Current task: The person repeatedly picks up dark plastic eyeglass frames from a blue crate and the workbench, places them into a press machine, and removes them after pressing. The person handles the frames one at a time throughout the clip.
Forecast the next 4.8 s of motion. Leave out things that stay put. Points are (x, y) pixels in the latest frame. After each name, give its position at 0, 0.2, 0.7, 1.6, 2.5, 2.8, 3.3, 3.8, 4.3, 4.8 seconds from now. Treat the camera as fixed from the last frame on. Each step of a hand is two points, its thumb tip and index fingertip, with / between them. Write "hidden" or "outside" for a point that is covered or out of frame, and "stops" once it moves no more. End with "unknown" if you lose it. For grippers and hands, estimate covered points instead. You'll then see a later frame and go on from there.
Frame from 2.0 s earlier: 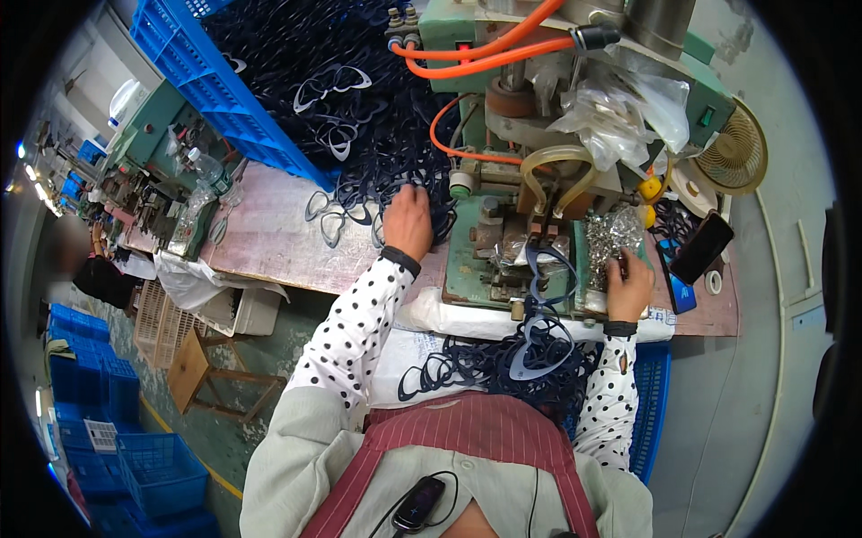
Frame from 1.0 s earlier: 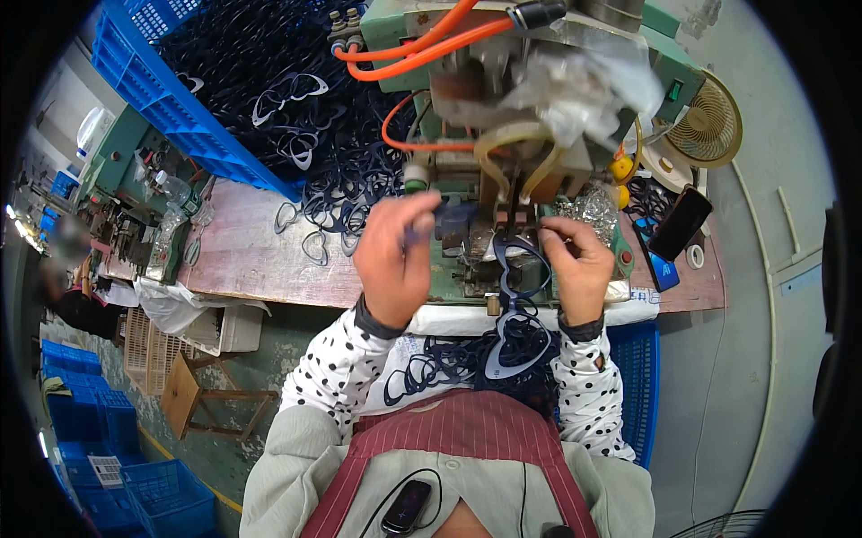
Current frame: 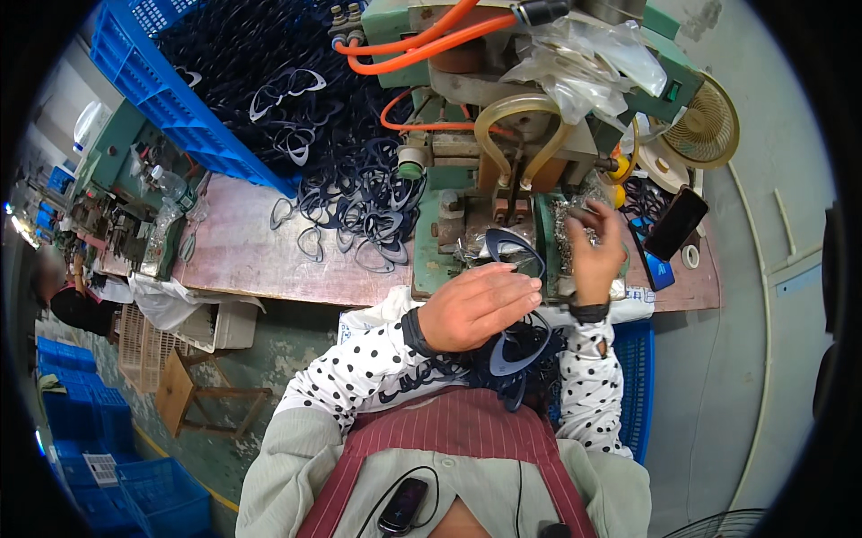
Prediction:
navy heart-shaped eyeglass frame: hidden hidden hidden (371, 199) (328, 194) (434, 161) (500, 325) (511, 302) stops
navy heart-shaped eyeglass frame: hidden hidden hidden hidden (372, 239) (472, 248) (547, 324) (530, 294) (531, 296) (505, 310)
left hand: (509, 312)/(535, 298) (507, 312)/(535, 298) (507, 314)/(533, 303) (363, 198)/(360, 196) (347, 229)/(366, 211) (417, 184)/(417, 180) (500, 336)/(520, 323) (511, 321)/(530, 303) (509, 318)/(529, 304) (517, 321)/(523, 287)
right hand: (568, 223)/(586, 202) (604, 239)/(611, 230) (583, 249)/(589, 247) (584, 239)/(584, 234) (504, 231)/(536, 199) (505, 229)/(533, 197) (541, 223)/(561, 191) (601, 232)/(612, 219) (578, 246)/(585, 243) (595, 237)/(598, 235)

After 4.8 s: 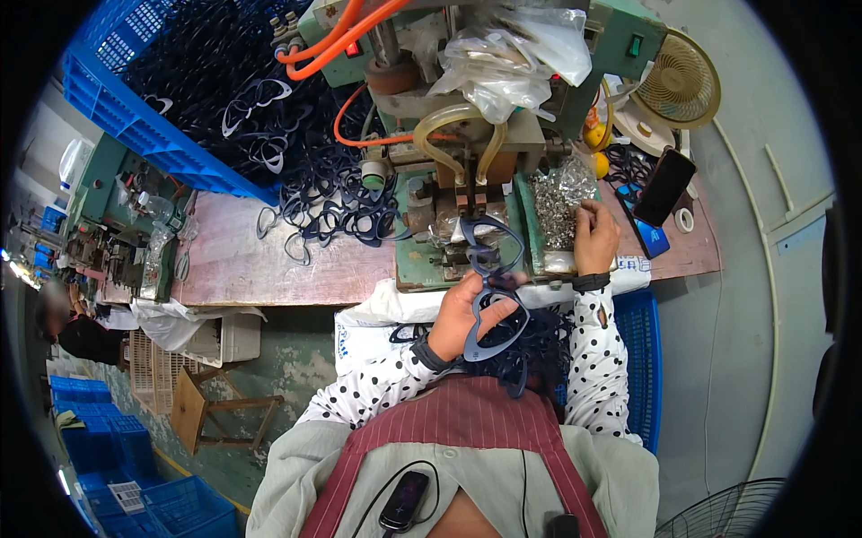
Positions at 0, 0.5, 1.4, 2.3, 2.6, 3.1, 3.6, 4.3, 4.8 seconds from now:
navy heart-shaped eyeglass frame: (498, 293) (491, 298) (458, 331) (501, 286) (500, 284) (503, 286) (503, 286) (503, 286) hidden
navy heart-shaped eyeglass frame: hidden hidden hidden hidden hidden hidden (351, 219) (393, 235) (481, 287)
left hand: (505, 304)/(507, 268) (470, 265)/(522, 294) (453, 330)/(464, 327) (489, 296)/(510, 281) (484, 293)/(511, 279) (368, 188)/(371, 173) (350, 223)/(361, 213) (410, 239)/(408, 215) (495, 306)/(512, 283)
right hand: (581, 210)/(584, 208) (569, 204)/(571, 201) (478, 213)/(507, 175) (583, 197)/(595, 179) (580, 226)/(588, 217) (579, 214)/(581, 212) (586, 215)/(584, 211) (492, 221)/(511, 191) (518, 204)/(539, 171)

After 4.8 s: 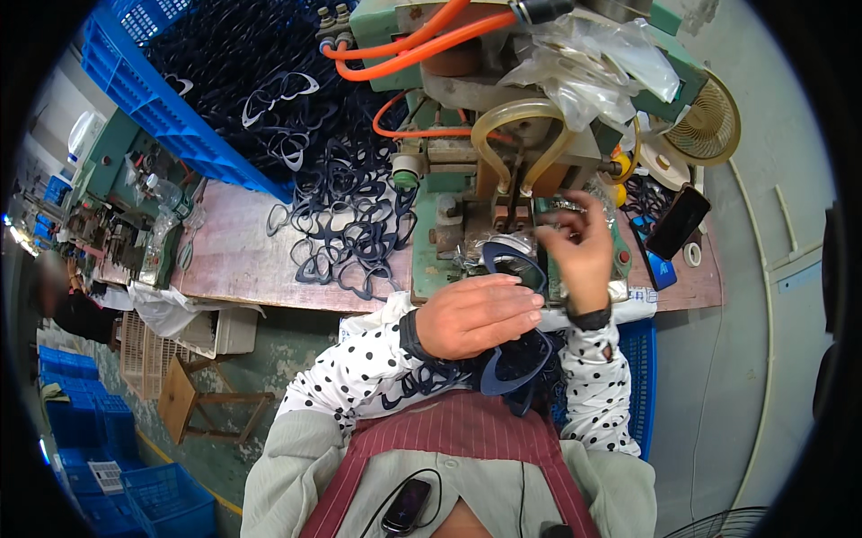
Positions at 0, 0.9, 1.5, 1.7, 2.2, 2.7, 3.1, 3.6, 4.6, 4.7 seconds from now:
navy heart-shaped eyeglass frame: hidden hidden (344, 211) (401, 242) (499, 303) (515, 314) (513, 313) (521, 321) stops
left hand: (514, 331)/(535, 311) (449, 288)/(459, 282) (356, 208)/(354, 201) (390, 242)/(398, 233) (514, 323)/(536, 307) (508, 327)/(544, 320) (510, 325)/(542, 318) (426, 287)/(439, 275) (507, 312)/(528, 297) (513, 317)/(535, 300)
right hand: (541, 230)/(565, 199) (594, 248)/(596, 246) (596, 244)/(597, 239) (581, 237)/(581, 228) (517, 247)/(537, 218) (566, 229)/(586, 202) (590, 263)/(602, 255) (596, 249)/(597, 244) (525, 248)/(536, 222) (519, 248)/(535, 219)

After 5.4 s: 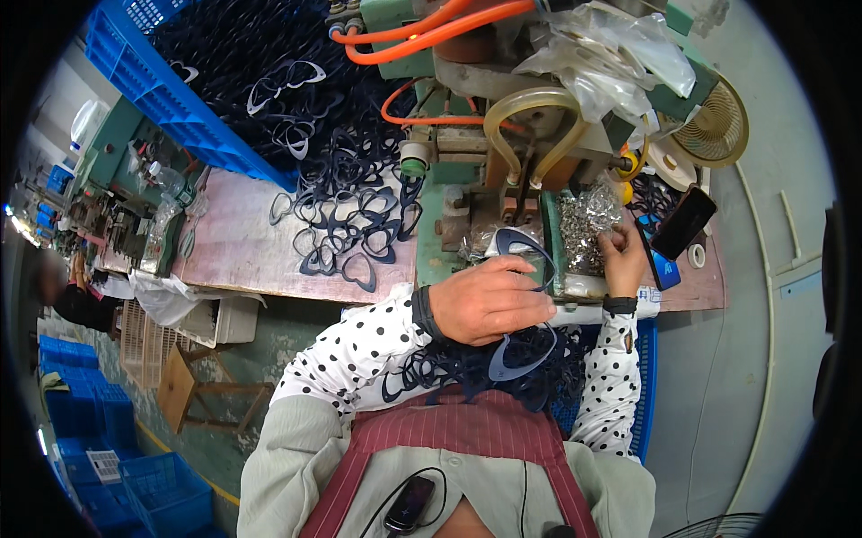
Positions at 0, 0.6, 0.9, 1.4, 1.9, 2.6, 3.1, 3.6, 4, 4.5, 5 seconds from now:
navy heart-shaped eyeglass frame: (339, 265) (339, 265) (342, 268) (417, 264) (503, 300) (403, 149) (521, 303) stops
navy heart-shaped eyeglass frame: hidden hidden hidden hidden hidden hidden hidden hidden hidden (367, 207) (486, 272)
left hand: (514, 320)/(551, 311) (484, 306)/(500, 290) (341, 276)/(347, 271) (407, 254)/(415, 233) (516, 311)/(542, 295) (419, 177)/(444, 159) (515, 318)/(549, 304) (522, 324)/(553, 309) (366, 189)/(356, 176) (374, 209)/(363, 191) (502, 299)/(525, 284)
right hand: (604, 237)/(615, 226) (599, 244)/(604, 241) (600, 246)/(602, 239) (571, 229)/(577, 215) (525, 238)/(548, 208) (511, 234)/(541, 196) (590, 221)/(610, 202) (590, 246)/(595, 244) (601, 242)/(602, 236) (597, 243)/(601, 238) (530, 242)/(538, 217)

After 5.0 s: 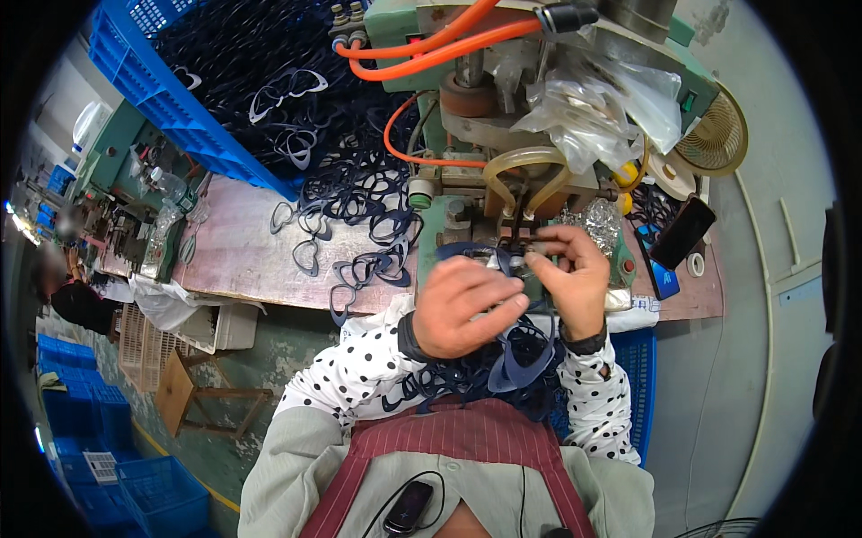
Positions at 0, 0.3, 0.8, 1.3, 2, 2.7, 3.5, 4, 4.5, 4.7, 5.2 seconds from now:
navy heart-shaped eyeglass frame: (485, 289) (510, 339) (520, 319) (517, 320) (523, 325) (523, 325) hidden hidden hidden hidden hidden
navy heart-shaped eyeglass frame: hidden hidden hidden (350, 290) (355, 284) (498, 320) (429, 193) (522, 318) stops
left hand: (501, 313)/(523, 300) (507, 346)/(531, 336) (515, 332)/(543, 326) (518, 334)/(551, 324) (360, 287)/(363, 279) (513, 324)/(538, 309) (442, 201)/(458, 182) (517, 334)/(551, 321) (513, 346)/(543, 327) (403, 261)/(406, 251) (359, 240)/(356, 231)
right hand: (530, 256)/(538, 231) (514, 242)/(538, 211) (600, 247)/(609, 235) (596, 257)/(599, 256) (603, 252)/(604, 247) (524, 255)/(541, 228) (512, 239)/(542, 208) (602, 245)/(610, 233) (597, 260)/(601, 258) (599, 258)/(601, 256) (610, 252)/(613, 247)

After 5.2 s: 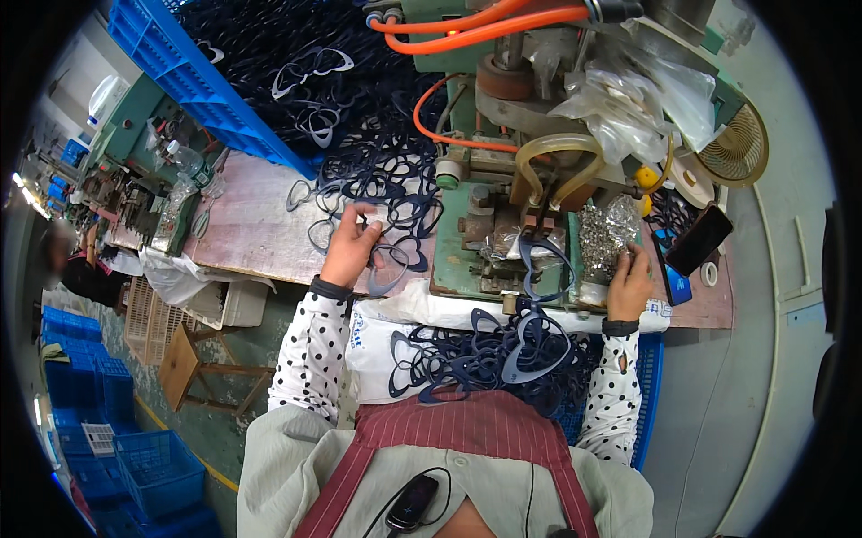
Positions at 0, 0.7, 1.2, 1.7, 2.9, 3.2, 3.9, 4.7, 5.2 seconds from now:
navy heart-shaped eyeglass frame: (377, 250) (446, 249) (540, 310) (541, 310) (538, 310) (538, 310) hidden hidden hidden
navy heart-shaped eyeglass frame: hidden hidden hidden hidden (369, 197) (412, 209) (534, 310) (547, 305) (547, 305)
left hand: (377, 222)/(374, 213) (439, 259)/(446, 228) (533, 326)/(557, 312) (538, 328)/(562, 309) (360, 197)/(365, 195) (405, 213)/(405, 202) (530, 320)/(559, 311) (389, 250)/(396, 243) (347, 237)/(344, 229)
right hand: (628, 252)/(631, 247) (546, 238)/(560, 214) (589, 226)/(610, 200) (599, 261)/(608, 260) (600, 239)/(599, 232) (555, 246)/(556, 232) (621, 238)/(637, 226) (623, 252)/(624, 250) (621, 255)/(621, 250)

